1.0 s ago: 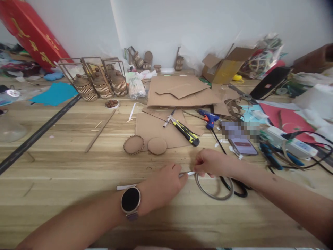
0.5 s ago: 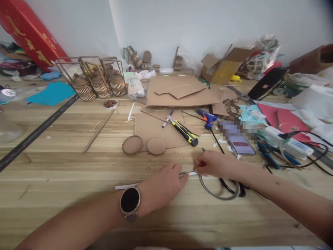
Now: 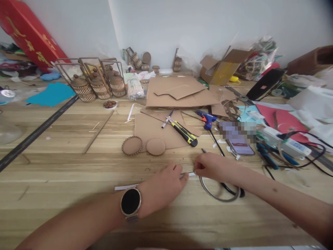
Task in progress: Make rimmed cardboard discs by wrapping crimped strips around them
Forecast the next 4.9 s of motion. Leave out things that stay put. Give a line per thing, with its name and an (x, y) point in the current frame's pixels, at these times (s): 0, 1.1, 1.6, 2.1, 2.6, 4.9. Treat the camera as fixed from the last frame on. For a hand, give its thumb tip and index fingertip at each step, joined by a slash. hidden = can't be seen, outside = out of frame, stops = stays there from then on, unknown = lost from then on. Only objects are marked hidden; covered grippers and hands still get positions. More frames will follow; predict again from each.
white double-sided tape roll: (220, 186) hidden hidden hidden (174, 165) (163, 169)
long cardboard strip with white tape: (126, 187) (106, 196) (174, 166) (173, 168) (136, 210) (178, 182)
left hand: (176, 182)/(186, 176) (171, 166)/(168, 173) (173, 167)/(172, 176) (170, 167)/(171, 174) (174, 162)/(174, 180) (179, 186)/(176, 193)
right hand: (199, 170)/(200, 175) (179, 164)/(181, 169) (179, 171)/(177, 170) (178, 175)/(175, 172) (187, 176)/(175, 169) unknown

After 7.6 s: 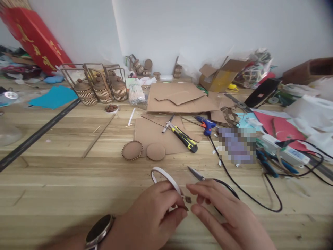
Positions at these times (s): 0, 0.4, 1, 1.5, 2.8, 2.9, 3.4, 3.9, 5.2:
white double-sided tape roll: (165, 181) (164, 182) (157, 179) (158, 179) (162, 179) (163, 179) (168, 181) (177, 179) (203, 147)
long cardboard strip with white tape: (185, 208) (182, 204) (176, 199) (176, 200) (178, 200) (179, 202) (182, 209) (184, 213) (174, 187)
curled brown cardboard scrap: hidden hidden hidden (228, 144) (190, 89) stops
left hand: (183, 208)/(185, 218) (184, 207)/(188, 215) (173, 198)/(176, 206) (173, 200)/(177, 208) (176, 202)/(175, 208) (177, 202)/(176, 208) (181, 211)/(177, 215) (183, 215)/(180, 220) (180, 191)/(170, 197)
right hand: (195, 200)/(186, 190) (189, 205)/(187, 211) (209, 194)/(209, 203) (234, 141)/(232, 143) (182, 186)/(180, 184) (182, 187)/(181, 187) (176, 190)/(173, 176) (180, 187)/(181, 176) (176, 183)/(178, 195)

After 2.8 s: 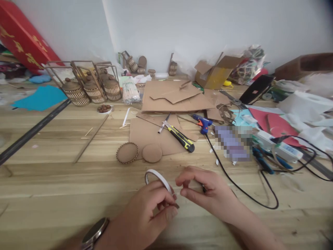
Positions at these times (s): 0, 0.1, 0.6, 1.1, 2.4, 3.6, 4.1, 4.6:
white double-sided tape roll: (158, 183) (159, 183) (165, 185) (174, 182) (201, 146) stops
long cardboard strip with white tape: (176, 206) (177, 207) (180, 215) (182, 219) (171, 192) (187, 169) (166, 173) (168, 179)
left hand: (173, 207)/(173, 214) (175, 208)/(174, 215) (178, 218)/(174, 222) (181, 221)/(178, 227) (177, 196)/(167, 202) (154, 184)/(156, 190) (146, 170)/(152, 163) (167, 185)/(173, 181)
right hand: (179, 190)/(177, 188) (180, 191)/(178, 192) (173, 194)/(170, 180) (177, 192)/(178, 180) (173, 188)/(175, 200) unknown

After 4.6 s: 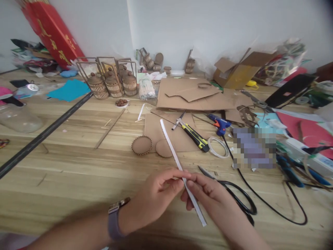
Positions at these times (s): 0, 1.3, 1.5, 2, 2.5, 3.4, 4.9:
long cardboard strip with white tape: (182, 174) (140, 135) (142, 135) (136, 132) (138, 132) (139, 133) (148, 140)
black scissors: (229, 192) (182, 179) (181, 180) (179, 180) (180, 181) (182, 183) (183, 182)
left hand: (182, 178)/(187, 176) (162, 158)/(149, 131) (163, 158)/(150, 133) (160, 157)/(148, 132) (161, 159)/(149, 133) (161, 162)/(150, 134) (164, 156)/(163, 166)
right hand: (183, 178)/(180, 189) (182, 190)/(168, 178) (185, 192)/(167, 182) (188, 186)/(166, 186) (190, 187)/(168, 186) (180, 192)/(171, 192) (187, 197)/(175, 191)

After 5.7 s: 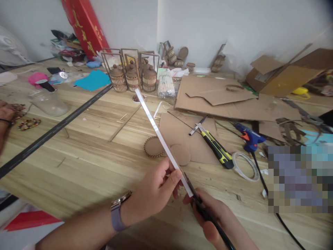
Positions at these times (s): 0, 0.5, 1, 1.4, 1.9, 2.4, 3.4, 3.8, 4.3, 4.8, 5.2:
long cardboard strip with white tape: (163, 143) (158, 136) (158, 136) (161, 141) (164, 145) (166, 147) (172, 155) (173, 153) (174, 161) stops
left hand: (182, 169)/(179, 178) (179, 170)/(176, 178) (179, 169)/(177, 178) (179, 168)/(177, 178) (181, 171)/(179, 181) (181, 171)/(179, 180) (187, 179)/(184, 191) (186, 176)/(182, 184) (184, 175)/(180, 187) (186, 178)/(182, 188) (188, 180)/(182, 189)
right hand: (211, 229)/(187, 210) (211, 230)/(187, 213) (209, 230)/(189, 215) (205, 228)/(187, 215) (204, 226)/(187, 213) (200, 225)/(186, 212) (201, 224)/(188, 215) (199, 220)/(190, 217) (200, 225)/(190, 217) (206, 232)/(187, 214) (202, 225)/(189, 216)

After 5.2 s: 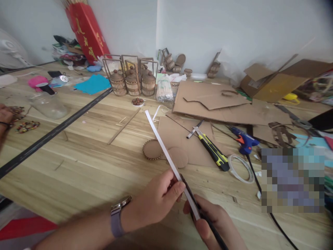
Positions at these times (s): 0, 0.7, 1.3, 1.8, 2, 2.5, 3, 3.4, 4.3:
long cardboard strip with white tape: (173, 165) (176, 171) (176, 171) (179, 176) (179, 175) (179, 175) (178, 179) (180, 181) (182, 185)
left hand: (185, 181)/(180, 191) (180, 176)/(176, 189) (181, 176)/(176, 189) (183, 179)/(177, 192) (183, 178)/(178, 191) (182, 177)/(176, 188) (179, 174)/(173, 186) (179, 174)/(173, 186) (182, 179)/(178, 192)
right hand: (198, 225)/(186, 218) (205, 225)/(182, 215) (200, 221)/(186, 222) (207, 214)/(183, 215) (205, 215)/(185, 217) (199, 212)/(187, 221) (198, 215)/(185, 219) stops

